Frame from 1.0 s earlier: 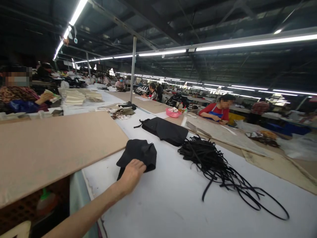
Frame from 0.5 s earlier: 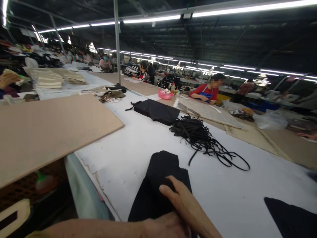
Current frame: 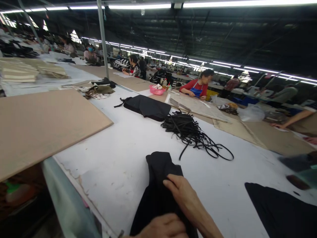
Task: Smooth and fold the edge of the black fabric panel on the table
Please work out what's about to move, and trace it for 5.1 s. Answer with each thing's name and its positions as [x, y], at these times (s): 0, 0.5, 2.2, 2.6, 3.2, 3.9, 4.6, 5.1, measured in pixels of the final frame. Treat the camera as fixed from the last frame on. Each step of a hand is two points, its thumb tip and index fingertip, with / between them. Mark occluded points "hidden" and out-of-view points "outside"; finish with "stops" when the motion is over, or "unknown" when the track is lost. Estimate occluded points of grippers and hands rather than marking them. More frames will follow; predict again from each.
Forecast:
black fabric panel with slit: [159, 195] [174, 203] [196, 222] outside outside outside outside outside
left hand: [182, 236]/outside [172, 184]/[171, 193] [148, 154]/[146, 153] [148, 160]/[148, 158] [154, 161]/[151, 154] outside outside [146, 222]/[147, 225]
right hand: [166, 180]/[169, 190] [181, 195]/[189, 212] [263, 214]/[265, 232] outside [253, 227]/[255, 227] outside unknown

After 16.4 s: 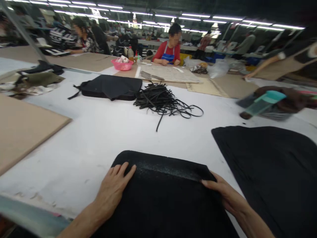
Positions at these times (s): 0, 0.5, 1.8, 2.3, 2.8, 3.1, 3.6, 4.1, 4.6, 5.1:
thin black fabric strip: [161, 117] [161, 117] [161, 117] [163, 116] [146, 138] [157, 153] [169, 163] [166, 181] [163, 178] [164, 177]
right hand: [204, 181]/[195, 170] [220, 179]/[215, 174] unknown

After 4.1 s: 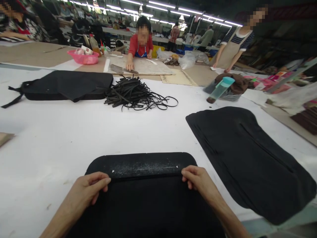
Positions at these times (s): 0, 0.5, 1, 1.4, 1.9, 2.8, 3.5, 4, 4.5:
thin black fabric strip: [146, 177] [144, 174] [144, 173] [148, 173] [148, 173] [147, 173] [146, 172] [147, 172] [151, 172]
left hand: [113, 177]/[108, 186] [113, 175]/[105, 185] [113, 173]/[107, 182] [111, 173]/[107, 181] [106, 175]/[106, 181] [107, 175]/[105, 180] [104, 185]/[118, 173] [101, 193]/[121, 176] [104, 190]/[119, 173]
right hand: [182, 171]/[182, 177] [181, 169]/[182, 175] [179, 169]/[182, 175] [179, 167]/[182, 175] [178, 168]/[182, 176] [178, 168]/[181, 175] [181, 168]/[182, 173] [181, 168]/[183, 172] [184, 169]/[182, 169]

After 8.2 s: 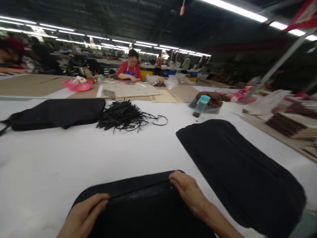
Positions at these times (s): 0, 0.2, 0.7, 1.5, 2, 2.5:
right hand: [172, 179]/[168, 183] [173, 176]/[171, 179] [171, 182]/[175, 189] stops

